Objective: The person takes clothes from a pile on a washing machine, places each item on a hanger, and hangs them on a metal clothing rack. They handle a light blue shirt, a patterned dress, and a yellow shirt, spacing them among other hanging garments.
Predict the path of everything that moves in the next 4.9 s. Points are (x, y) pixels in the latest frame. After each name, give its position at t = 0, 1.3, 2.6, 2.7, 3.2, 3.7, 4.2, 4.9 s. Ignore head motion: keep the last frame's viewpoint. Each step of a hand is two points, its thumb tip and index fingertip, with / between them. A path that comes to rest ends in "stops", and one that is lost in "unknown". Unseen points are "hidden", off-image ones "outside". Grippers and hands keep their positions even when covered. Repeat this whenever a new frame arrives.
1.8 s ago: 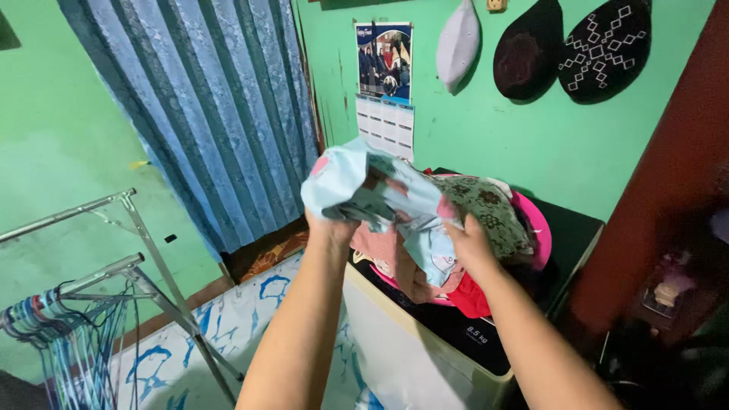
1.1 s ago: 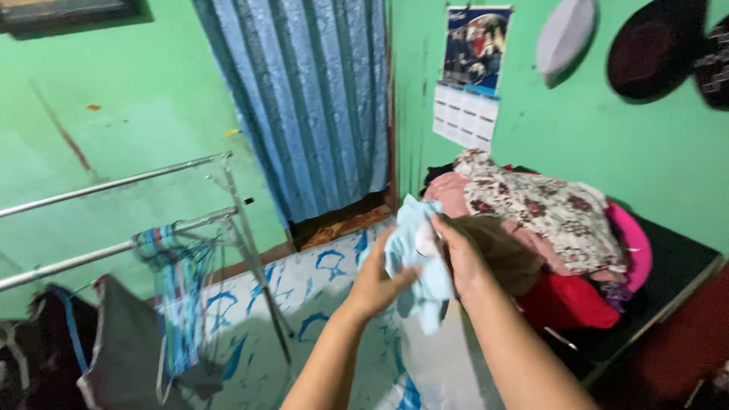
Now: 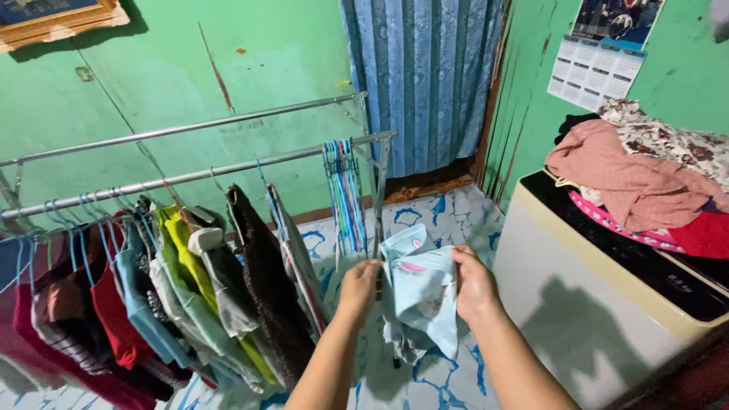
light blue patterned shirt: (419, 294) (419, 318) (428, 314) (433, 316) (459, 311) (426, 309) (444, 319) (441, 319)
left hand: (378, 264)/(385, 267) (385, 249)/(382, 243) (390, 265)/(376, 259) (397, 286)/(390, 268) (414, 270)/(424, 270) (428, 246)/(435, 249) (403, 259)/(397, 256) (432, 272)/(417, 265)
right hand: (454, 251)/(453, 248) (451, 275)/(441, 282) (470, 257)/(456, 260) (470, 252)/(456, 256) (500, 241)/(484, 245) (448, 287)/(451, 293) (470, 263)/(456, 251) (465, 262)/(451, 250)

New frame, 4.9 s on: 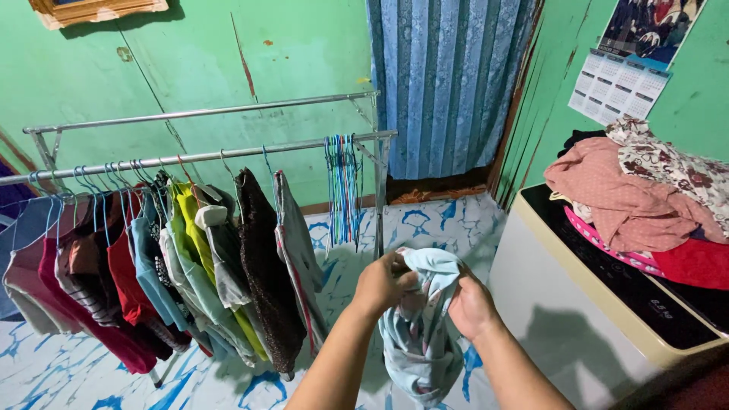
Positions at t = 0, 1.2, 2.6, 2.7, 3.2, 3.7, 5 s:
light blue patterned shirt: (423, 325) (418, 322) (391, 332) (390, 330) (414, 329) (410, 325) (399, 321)
left hand: (417, 276)/(404, 268) (337, 229)/(343, 236) (367, 243)/(375, 249) (364, 242)/(372, 249) (403, 300)/(396, 284) (407, 266)/(414, 274) (400, 306)/(384, 296)
right hand: (454, 270)/(441, 256) (452, 269)/(438, 268) (419, 289)/(423, 284) (412, 312)/(413, 310) (407, 251)/(402, 251) (431, 258)/(438, 248) (418, 272)/(417, 269)

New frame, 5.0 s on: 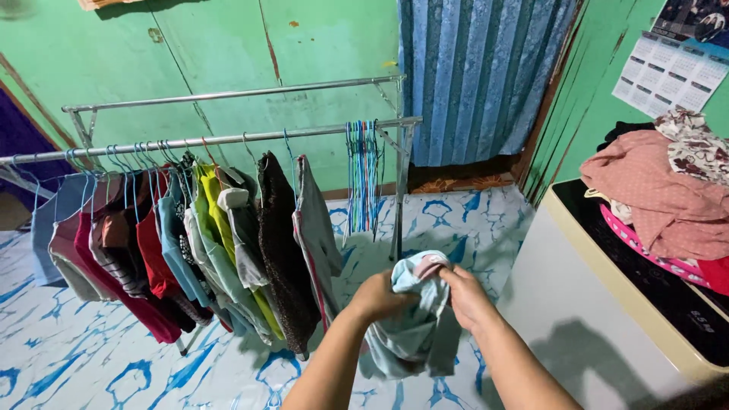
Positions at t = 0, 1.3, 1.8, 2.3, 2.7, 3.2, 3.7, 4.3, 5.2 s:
light blue patterned shirt: (416, 317) (409, 329) (407, 331) (394, 323) (405, 315) (406, 320) (410, 322) (379, 317) (288, 350)
left hand: (418, 302)/(402, 290) (396, 267)/(398, 273) (401, 233)/(398, 259) (398, 223)/(397, 248) (386, 233)/(390, 238) (402, 270)/(401, 257) (397, 291)/(375, 278) (354, 275)/(351, 274) (299, 251)/(317, 264)
right hand: (437, 267)/(436, 265) (436, 269)/(440, 269) (441, 270)/(439, 270) (428, 271)/(441, 247) (431, 261)/(436, 248) (406, 237)/(409, 243) (435, 229)/(441, 231) (391, 229)/(394, 230) (310, 279)/(324, 260)

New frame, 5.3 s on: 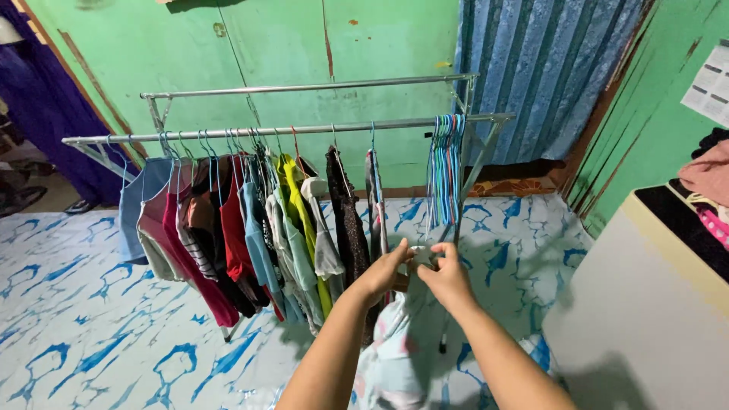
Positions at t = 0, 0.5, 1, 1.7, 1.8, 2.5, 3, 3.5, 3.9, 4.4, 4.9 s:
light blue patterned shirt: (391, 344) (402, 314) (428, 323) (442, 290) (445, 288) (453, 278) (457, 272) (451, 263) (451, 273) (460, 278) (498, 334)
dark blue wire hanger: hidden hidden hidden hidden hidden hidden hidden (464, 174) (463, 172) (465, 176) (532, 221)
left hand: (405, 240)/(416, 256) (392, 277)/(379, 256) (378, 251)/(377, 258) (417, 232)/(416, 236) (423, 229)/(421, 234) (459, 221)/(459, 223) (478, 218)/(479, 222) (470, 215)/(473, 215) (459, 214)/(465, 214) (472, 190)/(481, 200) (502, 236)/(511, 248)
right hand: (420, 270)/(433, 253) (436, 244)/(429, 231) (472, 278)/(469, 266) (490, 240)/(494, 243) (485, 244)/(486, 242) (468, 218)/(481, 219) (478, 224)/(477, 222) (471, 220)/(469, 218) (491, 213)/(487, 210) (525, 226)/(525, 224) (547, 274)/(545, 278)

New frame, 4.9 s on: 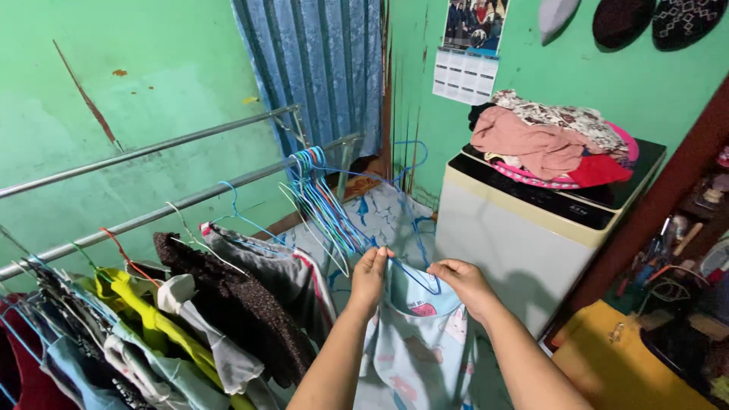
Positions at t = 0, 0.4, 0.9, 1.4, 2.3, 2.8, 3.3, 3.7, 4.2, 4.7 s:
light blue patterned shirt: (419, 339) (453, 376) (446, 375) (436, 351) (428, 355) (400, 340) (392, 353) (397, 364) (378, 394) outside
dark blue wire hanger: (399, 225) (424, 254) (434, 280) (448, 292) (421, 298) (394, 275) (372, 277) (373, 286) (344, 316) (292, 351)
left hand: (383, 250)/(394, 257) (425, 290)/(426, 299) (417, 292)/(421, 299) (360, 275)/(361, 262) (416, 294)/(416, 290) (382, 264)/(383, 262) (367, 266)/(370, 263) (363, 275)/(364, 271) (332, 303)/(332, 300) (329, 365)/(329, 360)
right hand: (430, 266)/(430, 269) (449, 284)/(446, 283) (473, 273)/(465, 283) (469, 291)/(471, 299) (432, 289)/(434, 286) (466, 294)/(468, 289) (470, 283)/(474, 267) (435, 288)/(435, 282) (419, 321)/(419, 318) (369, 375)/(372, 381)

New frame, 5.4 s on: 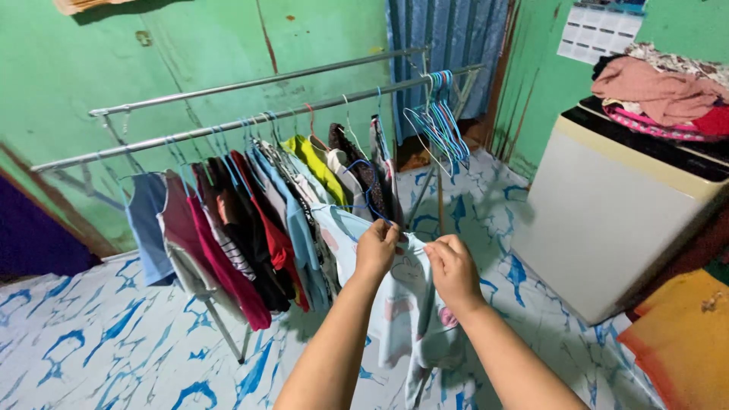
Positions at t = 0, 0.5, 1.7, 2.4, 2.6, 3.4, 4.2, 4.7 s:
light blue patterned shirt: (396, 302) (382, 330) (222, 352) (224, 292) (221, 272) (191, 237) (204, 239) (203, 239)
dark blue wire hanger: (370, 219) (359, 248) (207, 253) (209, 206) (210, 196) (183, 163) (185, 180) (162, 166)
left hand: (398, 229)/(399, 236) (396, 260)/(390, 265) (234, 272)/(238, 267) (236, 231)/(239, 226) (233, 215)/(235, 211) (196, 182)/(194, 173) (211, 191)/(207, 181) (196, 165)/(183, 142)
right hand: (426, 249)/(425, 248) (422, 301)/(420, 302) (251, 310)/(256, 306) (245, 259)/(250, 258) (240, 241)/(245, 240) (206, 203)/(211, 202) (213, 217)/(224, 210) (211, 192)/(222, 176)

